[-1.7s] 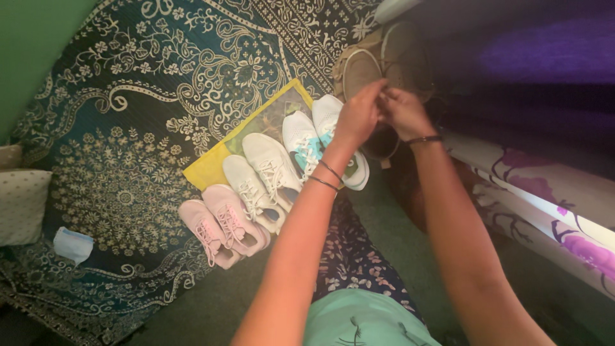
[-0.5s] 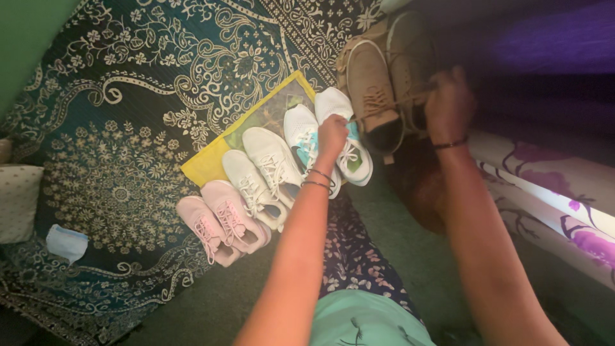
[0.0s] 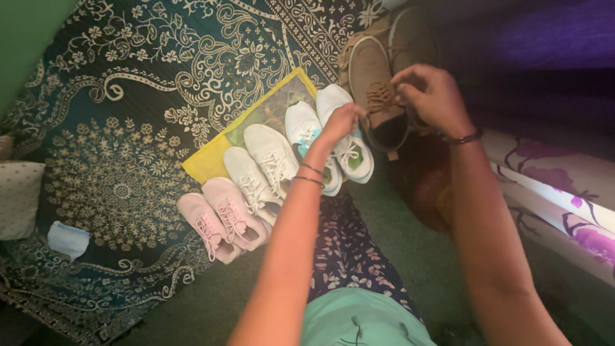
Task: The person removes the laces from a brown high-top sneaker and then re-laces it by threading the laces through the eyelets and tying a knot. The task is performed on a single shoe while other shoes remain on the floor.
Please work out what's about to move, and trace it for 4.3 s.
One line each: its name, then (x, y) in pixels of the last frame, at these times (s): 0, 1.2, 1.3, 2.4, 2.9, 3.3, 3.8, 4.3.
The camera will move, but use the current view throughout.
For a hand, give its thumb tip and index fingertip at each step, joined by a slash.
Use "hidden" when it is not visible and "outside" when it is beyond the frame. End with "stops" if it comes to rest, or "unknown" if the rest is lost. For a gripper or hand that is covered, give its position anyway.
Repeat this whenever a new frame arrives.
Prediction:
left hand: (355, 114)/(364, 114) (355, 106)/(351, 106) (353, 104)/(350, 106) (370, 104)/(373, 101) (362, 104)/(371, 99) (360, 105)/(363, 90) (370, 98)/(372, 101) (372, 109)/(369, 106)
right hand: (397, 86)/(392, 81) (411, 95)/(412, 97) (412, 94)/(412, 97) (374, 99)/(377, 98) (379, 95)/(379, 90) (372, 102)/(370, 94) (368, 100)/(369, 94) (372, 102)/(366, 98)

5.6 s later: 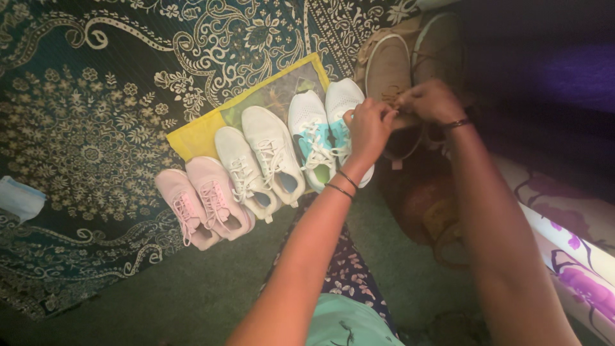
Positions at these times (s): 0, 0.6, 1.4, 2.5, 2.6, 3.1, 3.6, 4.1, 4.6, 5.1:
brown high-top sneaker: (438, 67) (438, 67) (447, 93) outside outside outside outside outside outside outside
brown shoelace: (458, 99) (458, 99) (451, 111) outside outside outside outside outside outside outside
left hand: (394, 113)/(390, 112) (380, 105)/(379, 108) (366, 138)/(366, 132) outside/(292, 337) outside outside outside outside outside outside
right hand: (398, 102)/(397, 99) (413, 94)/(409, 90) (471, 128)/(482, 101) outside outside outside unknown

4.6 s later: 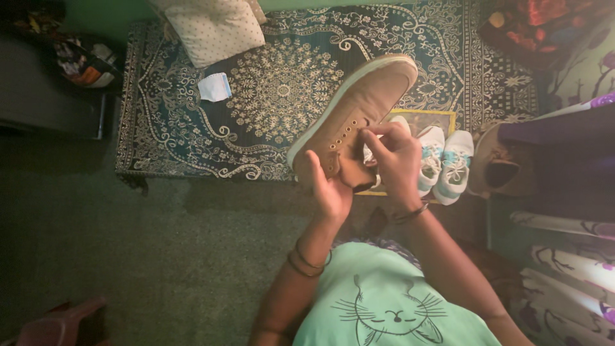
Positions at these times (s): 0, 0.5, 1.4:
left hand: (309, 155)/(330, 132) (336, 159)/(353, 143) (325, 163)/(344, 138)

